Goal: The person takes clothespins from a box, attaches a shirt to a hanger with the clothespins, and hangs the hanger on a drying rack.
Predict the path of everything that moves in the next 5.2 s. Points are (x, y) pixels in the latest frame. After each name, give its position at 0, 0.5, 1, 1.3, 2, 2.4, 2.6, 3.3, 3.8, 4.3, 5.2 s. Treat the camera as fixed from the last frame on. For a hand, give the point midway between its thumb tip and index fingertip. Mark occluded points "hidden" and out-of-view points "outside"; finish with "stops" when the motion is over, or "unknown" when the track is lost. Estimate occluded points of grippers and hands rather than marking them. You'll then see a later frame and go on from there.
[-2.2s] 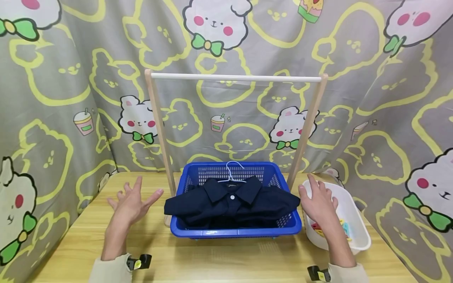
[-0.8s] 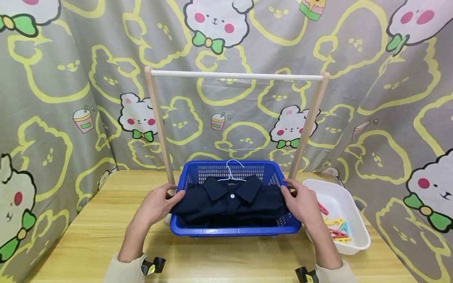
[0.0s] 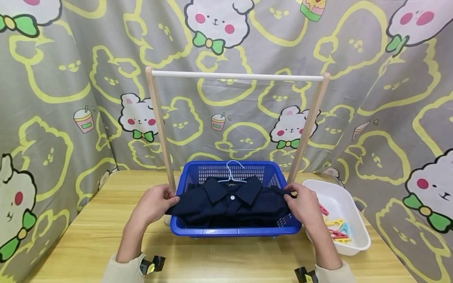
left hand: (175, 202) (176, 200) (174, 197) (173, 199) (173, 196) (173, 194) (173, 193) (176, 188) (184, 179) (186, 182) (189, 188)
right hand: (287, 194) (287, 194) (287, 193) (287, 194) (288, 192) (289, 191) (288, 191) (288, 188) (290, 183) (293, 181) (293, 180)

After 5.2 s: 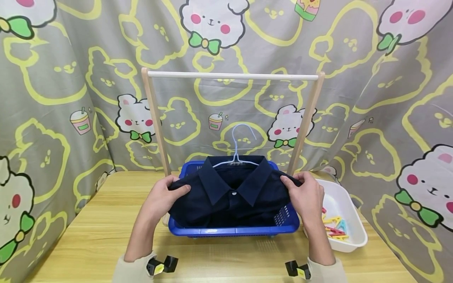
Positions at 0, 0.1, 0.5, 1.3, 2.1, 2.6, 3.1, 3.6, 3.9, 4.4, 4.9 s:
right hand: (290, 178) (290, 178) (291, 179) (291, 178) (290, 178) (289, 178) (289, 176) (291, 176) (297, 174) (308, 177) (314, 182)

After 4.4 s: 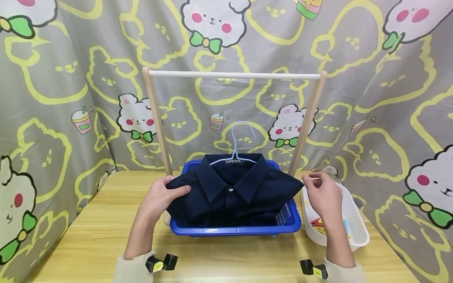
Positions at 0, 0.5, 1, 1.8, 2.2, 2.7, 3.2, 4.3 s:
right hand: (310, 177) (315, 181) (317, 188) (322, 198) (323, 204) (323, 208) (323, 211) (326, 212)

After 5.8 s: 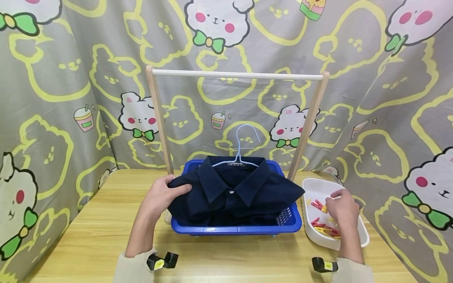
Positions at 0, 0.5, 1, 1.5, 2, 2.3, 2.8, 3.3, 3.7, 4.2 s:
yellow clothespin: (325, 208) (324, 206) (321, 201) (321, 198) (323, 197) (324, 196) (325, 188) (316, 175) (311, 168) (299, 152)
right hand: (334, 199) (337, 193) (329, 197) (327, 197) (328, 196) (327, 196) (328, 187) (321, 174) (314, 164) (302, 150)

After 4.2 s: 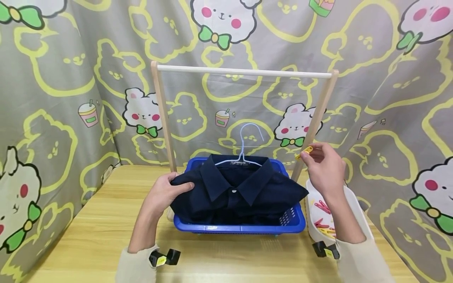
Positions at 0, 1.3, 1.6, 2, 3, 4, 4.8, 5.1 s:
yellow clothespin: (305, 152) (247, 139) (228, 142) (212, 153) (201, 163) (199, 167) stops
right hand: (308, 150) (247, 136) (228, 141) (211, 153) (200, 161) (196, 164) (192, 163) (193, 161)

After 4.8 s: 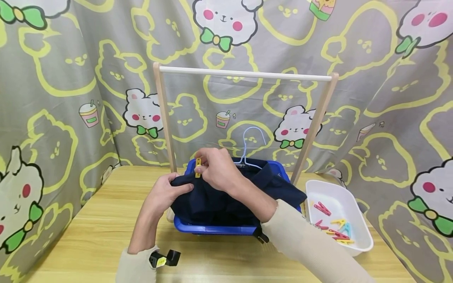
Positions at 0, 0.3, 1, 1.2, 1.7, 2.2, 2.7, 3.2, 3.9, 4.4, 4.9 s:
right hand: (194, 164) (194, 161) (200, 160) (203, 159) (214, 158) (223, 158) (232, 158) (244, 157) (265, 156) (279, 158) (292, 171)

